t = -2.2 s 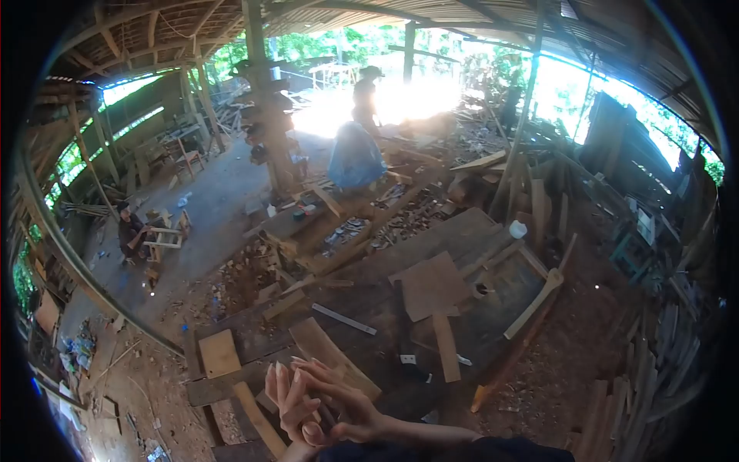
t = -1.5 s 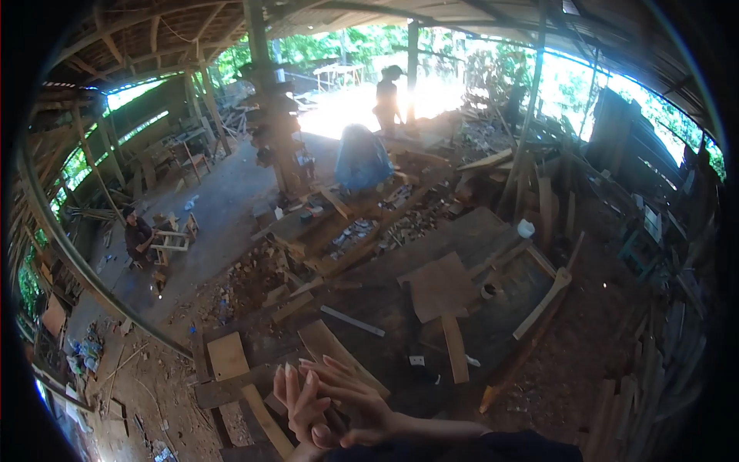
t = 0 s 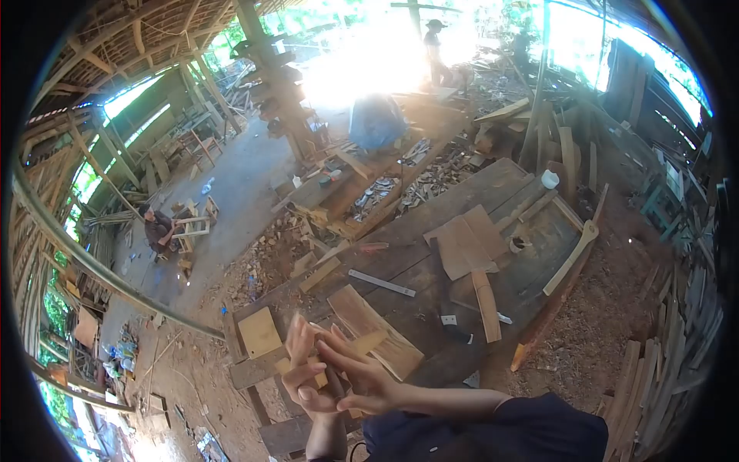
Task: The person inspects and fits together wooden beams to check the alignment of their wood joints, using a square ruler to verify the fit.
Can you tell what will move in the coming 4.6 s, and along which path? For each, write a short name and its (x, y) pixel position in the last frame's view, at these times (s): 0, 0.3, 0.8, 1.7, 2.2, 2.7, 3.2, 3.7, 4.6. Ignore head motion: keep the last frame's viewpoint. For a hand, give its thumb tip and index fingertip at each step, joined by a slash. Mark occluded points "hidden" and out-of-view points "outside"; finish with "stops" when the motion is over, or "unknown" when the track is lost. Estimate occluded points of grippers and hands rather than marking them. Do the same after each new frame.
long wooden beam: (336, 372) (331, 375) (315, 366) (323, 360) (345, 362) (350, 367) (332, 367) (325, 373) (344, 378)
small dark piece of sandpaper: hidden hidden hidden (355, 341) (368, 340) (378, 339) (366, 341) (366, 342) (376, 341)
left hand: (296, 388)/(313, 366) (287, 380)/(309, 359) (270, 383)/(281, 361) (278, 378)/(285, 354) (312, 387)/(307, 363) (320, 396)/(311, 372) (282, 395)/(277, 371) (268, 404)/(261, 381) (300, 410)/(293, 408)
right hand: (337, 402)/(325, 341) (330, 399)/(315, 334) (344, 379)/(337, 343) (352, 350)/(349, 328) (370, 344)/(361, 328) (381, 336)/(370, 325) (373, 339)/(365, 333) (374, 341)/(364, 336) (376, 333)/(369, 330)

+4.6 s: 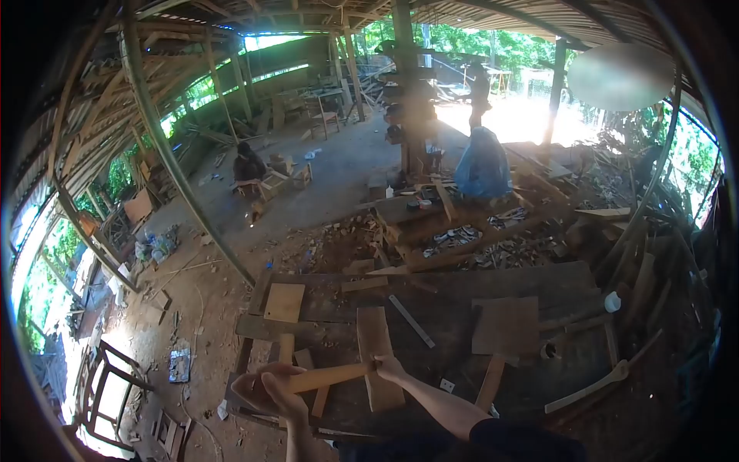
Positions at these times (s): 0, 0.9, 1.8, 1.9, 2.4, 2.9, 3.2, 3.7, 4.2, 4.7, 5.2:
long wooden beam: (320, 378) (302, 380) (303, 374) (312, 374) (310, 376) (304, 373) (308, 376) (306, 379) (306, 377) (289, 376) (286, 376)
left hand: (260, 377)/(258, 372) (236, 374)/(246, 366) (239, 365)/(248, 361) (243, 364)/(249, 363) (251, 366)/(255, 366) (242, 362)/(258, 362) (242, 367)/(255, 366) (237, 370)/(241, 371) (238, 369)/(250, 369) (238, 367)/(243, 369) (236, 367)/(242, 371)
right hand: (376, 360)/(372, 354) (367, 361)/(361, 357) (365, 364)/(362, 355) (375, 361)/(374, 355) (371, 362)/(368, 354) (363, 362)/(362, 353) (361, 361)/(358, 353) (370, 362)/(370, 355) (362, 362)/(360, 355) (343, 370)/(339, 358) (343, 366)/(338, 355)

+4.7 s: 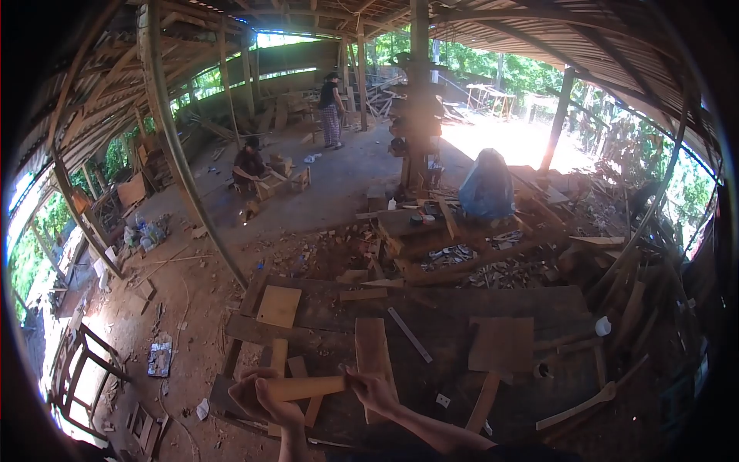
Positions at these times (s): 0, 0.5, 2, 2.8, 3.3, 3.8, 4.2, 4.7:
left hand: (254, 380)/(256, 381) (249, 379)/(254, 383) (228, 381)/(235, 385) (227, 397)/(229, 399) (226, 399)/(224, 400) (219, 391)/(222, 393) (218, 375)/(224, 380) (220, 377)/(225, 379)
right hand: (351, 382)/(347, 369) (352, 378)/(347, 366) (359, 377)/(357, 373) (368, 379)/(362, 372) (365, 382)/(359, 375) (364, 377)/(361, 371) (363, 379)/(361, 376) (353, 383)/(351, 378)

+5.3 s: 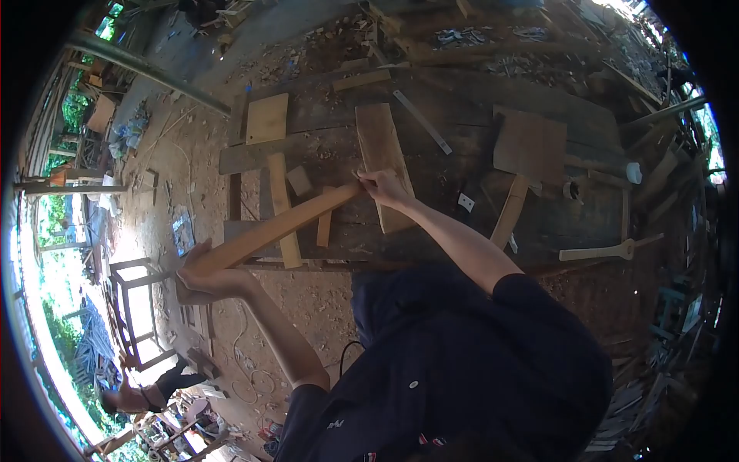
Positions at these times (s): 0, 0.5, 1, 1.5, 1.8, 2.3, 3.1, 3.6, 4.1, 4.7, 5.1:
long wooden beam: (281, 225) (286, 226) (284, 227) (275, 232) (275, 230) (276, 236) (282, 235) (286, 234) (274, 243) (279, 249) (293, 234)
small dark piece of sandpaper: (363, 181) (391, 175) (389, 176) (368, 185) (366, 183) (359, 188) (384, 177) (390, 173) (331, 201) (365, 193) (371, 192)
left hand: (179, 274)/(196, 251) (182, 280)/(199, 260) (183, 279)/(199, 263) (179, 276)/(190, 269) (178, 273)/(184, 274) (182, 284)/(187, 284) (183, 288)/(188, 284) (184, 292)/(190, 286) (187, 296)/(192, 286) (204, 296)/(202, 293) (202, 284)/(215, 270)
right hand: (371, 178)/(365, 175) (385, 175)/(381, 172) (386, 175)/(382, 174) (373, 179)/(369, 175) (374, 175)/(372, 171) (366, 181)/(364, 181) (378, 175)/(373, 171) (389, 168)/(388, 166) (350, 197)/(341, 187) (373, 185)/(367, 182) (374, 190)/(365, 178)

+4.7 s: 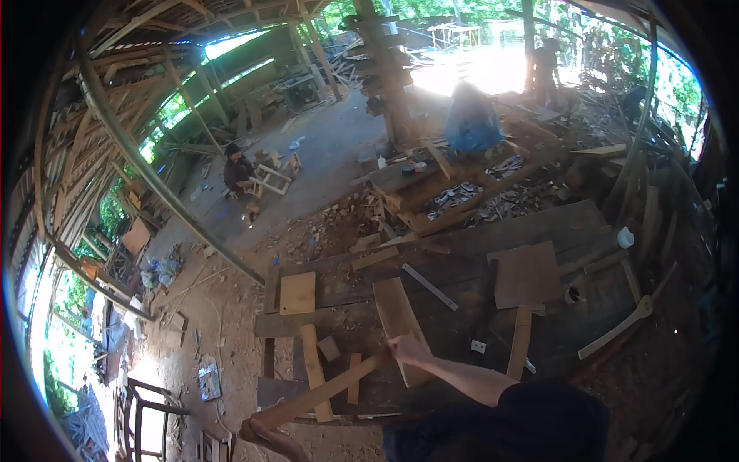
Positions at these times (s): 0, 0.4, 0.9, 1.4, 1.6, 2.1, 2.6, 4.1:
long wooden beam: (316, 395) (330, 380) (389, 389) (484, 327) (514, 306) (379, 353) (359, 341) (361, 355)
left hand: (251, 419)/(248, 418) (263, 400)/(271, 395) (306, 428)/(299, 415) (338, 374)/(335, 369) (357, 369)/(350, 369) (402, 363)/(369, 334) (353, 331)/(329, 334) (316, 383)/(312, 362)
right hand: (391, 346)/(387, 345) (391, 349)/(384, 341) (416, 359)/(407, 359) (542, 294)/(524, 295) (525, 292)/(504, 308) (400, 333)/(389, 353) (413, 341)/(413, 323) (394, 353)/(388, 331)

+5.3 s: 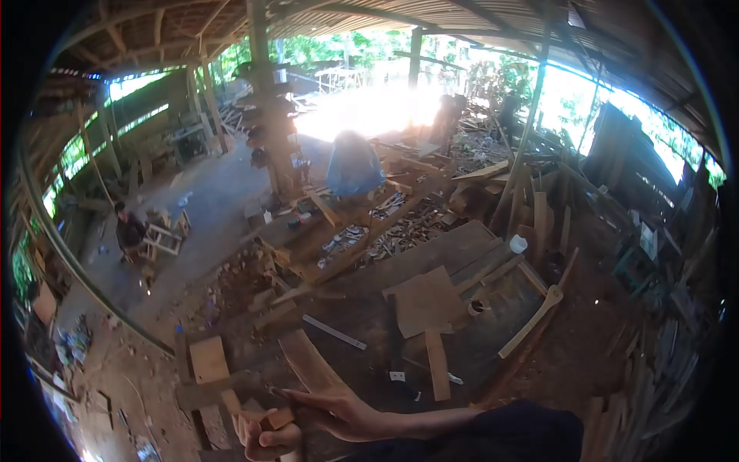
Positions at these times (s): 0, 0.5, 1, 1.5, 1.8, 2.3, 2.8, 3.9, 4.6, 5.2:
long wooden beam: (278, 418) (299, 420) (291, 432) (279, 428) (280, 423) (268, 423) (266, 436) (278, 450) (306, 430) (284, 447)
small dark piece of sandpaper: (281, 395) (329, 390) (301, 414) hidden hidden hidden hidden (279, 433) (273, 450) (289, 431)
left hand: (256, 440)/(243, 421) (266, 455)/(254, 434) (260, 441)/(245, 419) (263, 430)/(247, 409) (260, 430)/(243, 411) (261, 446)/(240, 431) (260, 450)/(248, 436) outside/(253, 450) outside/(265, 456) outside
right hand: (305, 411)/(286, 385) (331, 393)/(324, 385) (321, 422)/(302, 404) (317, 412)/(302, 400) (318, 409)/(306, 403) (302, 415)/(288, 400) (294, 433)/(269, 413) (302, 437)/(283, 424) (301, 458)/(270, 439) (309, 439)/(283, 425)

